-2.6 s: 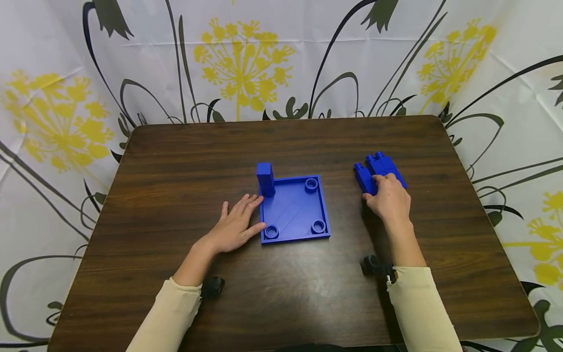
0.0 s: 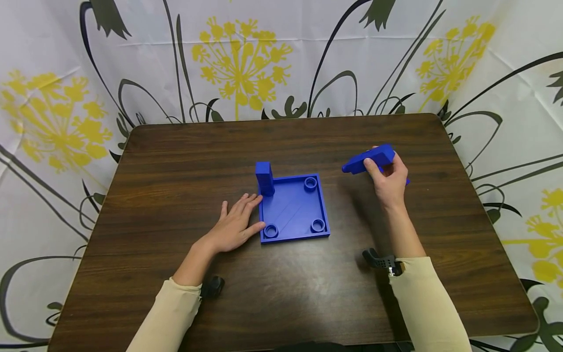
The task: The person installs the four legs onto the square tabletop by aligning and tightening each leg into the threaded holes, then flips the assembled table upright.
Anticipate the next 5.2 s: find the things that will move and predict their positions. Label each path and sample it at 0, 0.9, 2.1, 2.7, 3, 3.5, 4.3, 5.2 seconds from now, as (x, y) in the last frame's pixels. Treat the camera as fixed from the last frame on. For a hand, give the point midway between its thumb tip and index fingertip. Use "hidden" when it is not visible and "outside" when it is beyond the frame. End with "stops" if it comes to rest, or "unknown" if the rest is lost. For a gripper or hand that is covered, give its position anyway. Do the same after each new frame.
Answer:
blue square table leg: (369, 159) (319, 169) (313, 170) stops
right hand: (357, 155) (305, 163) (297, 167) stops

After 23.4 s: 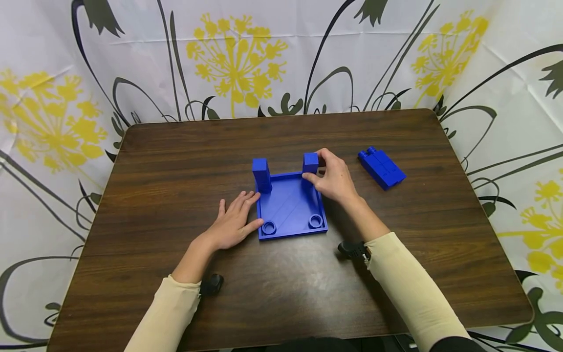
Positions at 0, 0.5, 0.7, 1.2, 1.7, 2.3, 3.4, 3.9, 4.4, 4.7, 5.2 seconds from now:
blue square table leg: (376, 170) (376, 170) (376, 170) (376, 170) (376, 170) (373, 171) (376, 168) (384, 159) (362, 154) (327, 166) (284, 199)
right hand: (296, 167) (297, 168) (298, 168) (330, 168) (367, 173) (365, 180) (369, 173) (371, 159) (349, 152) (315, 165) (271, 199)

